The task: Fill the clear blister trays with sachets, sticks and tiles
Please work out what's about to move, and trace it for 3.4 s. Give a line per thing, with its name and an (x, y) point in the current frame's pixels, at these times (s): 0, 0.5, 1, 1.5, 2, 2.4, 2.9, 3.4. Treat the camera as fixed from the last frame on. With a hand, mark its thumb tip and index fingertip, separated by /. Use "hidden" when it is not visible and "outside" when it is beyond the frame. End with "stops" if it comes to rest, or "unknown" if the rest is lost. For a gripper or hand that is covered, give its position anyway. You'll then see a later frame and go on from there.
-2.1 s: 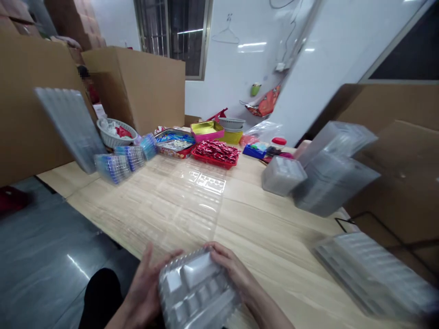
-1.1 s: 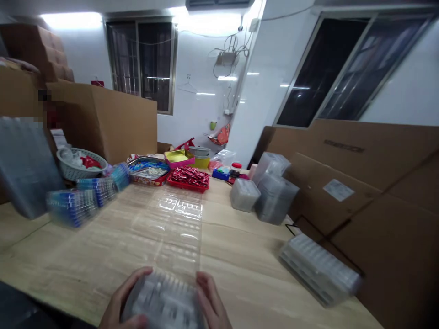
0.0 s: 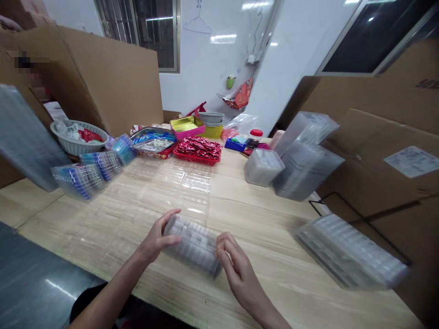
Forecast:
stack of clear blister trays: (193, 245) (204, 265) (198, 296) (195, 314) (196, 310) (203, 312) (200, 314) (200, 318)
clear blister tray: hidden (218, 220) (233, 213) (231, 218) stops
clear blister tray: hidden hidden hidden hidden hidden hidden (229, 254) (234, 263)
left hand: (180, 238)/(181, 212) (189, 260)/(185, 218) (178, 282)/(182, 257) (181, 280)/(184, 258) (181, 288)/(182, 255) (184, 298)/(182, 251) (183, 287)/(184, 265) (184, 304)/(185, 263)
right hand: (219, 247)/(220, 263) (250, 217)/(251, 229) (241, 228)/(244, 234) (205, 310)/(208, 322) (204, 299)/(214, 317) (224, 264)/(233, 281) (233, 266)/(234, 269) (211, 322)/outside

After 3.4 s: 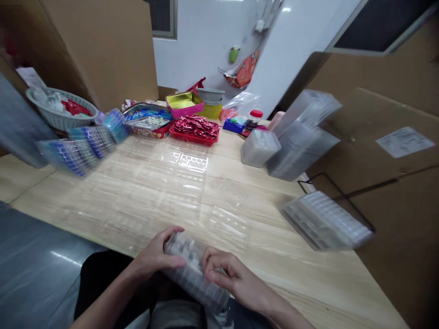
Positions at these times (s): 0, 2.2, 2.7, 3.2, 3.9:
stack of clear blister trays: (195, 271) hidden (187, 269) (185, 265) (188, 278)
clear blister tray: (225, 192) (219, 162) (222, 166) stops
clear blister tray: (228, 228) hidden (214, 245) (218, 194) (220, 196)
right hand: (206, 273)/(211, 288) (229, 171)/(224, 159) (224, 284)/(218, 248) (227, 205)/(222, 191) (197, 280)/(204, 289)

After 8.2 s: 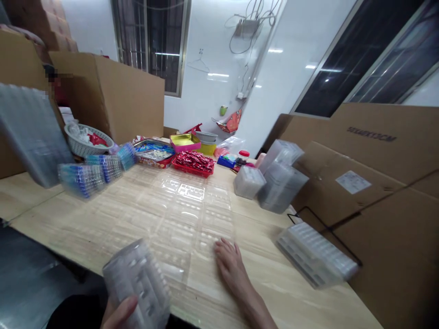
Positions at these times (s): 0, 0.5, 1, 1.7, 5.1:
stack of clear blister trays: hidden (158, 285) (170, 292) (154, 304) hidden
right hand: (220, 258)/(213, 254) (176, 302)/(175, 315) (191, 326)/outside (248, 283)/(239, 291) unknown

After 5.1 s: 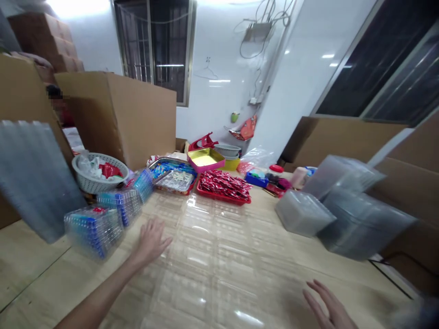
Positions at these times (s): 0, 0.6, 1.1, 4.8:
left hand: (168, 237)/(163, 223) (190, 213)/(184, 202) (197, 216)/(192, 208) (211, 250)/(209, 251)

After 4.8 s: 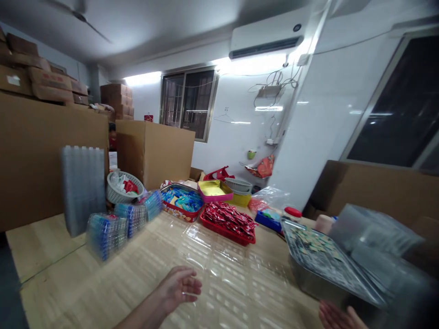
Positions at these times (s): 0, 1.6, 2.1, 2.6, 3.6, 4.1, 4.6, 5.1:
bunch of red sachets: hidden hidden hidden (218, 204) outside outside outside outside
left hand: (194, 270)/(193, 273) (237, 217)/(236, 213) unknown

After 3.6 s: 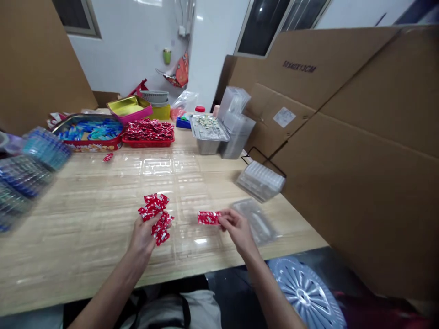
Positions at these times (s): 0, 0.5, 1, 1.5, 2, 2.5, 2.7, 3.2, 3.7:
bunch of red sachets: (156, 218) (173, 239) (178, 240) (173, 236) (174, 225) (177, 211) (174, 206) (171, 201) (175, 201)
red patterned sachet: (209, 218) (208, 246) (211, 245) (211, 245) (211, 245) (211, 245) (211, 245) hidden hidden
red patterned sachet: hidden hidden (207, 217) (200, 218) (203, 208) stops
red patterned sachet: hidden hidden hidden hidden (206, 186) (187, 180) (189, 181) (194, 184) (196, 180)
left hand: (164, 213)/(161, 210) (179, 235)/(177, 232) (187, 231)/(182, 231) (180, 228)/(177, 225) (180, 217)/(177, 217) (183, 205)/(180, 202) (180, 200)/(177, 199) (178, 194)/(176, 195) (181, 196)/(178, 197)
right hand: (216, 216)/(217, 216) (206, 228)/(206, 224) (213, 213)/(214, 213) (203, 213)/(200, 204) (207, 184)/(210, 184) (189, 179)/(187, 174) (193, 179)/(192, 178) (197, 184)/(200, 176) (190, 178)/(190, 171)

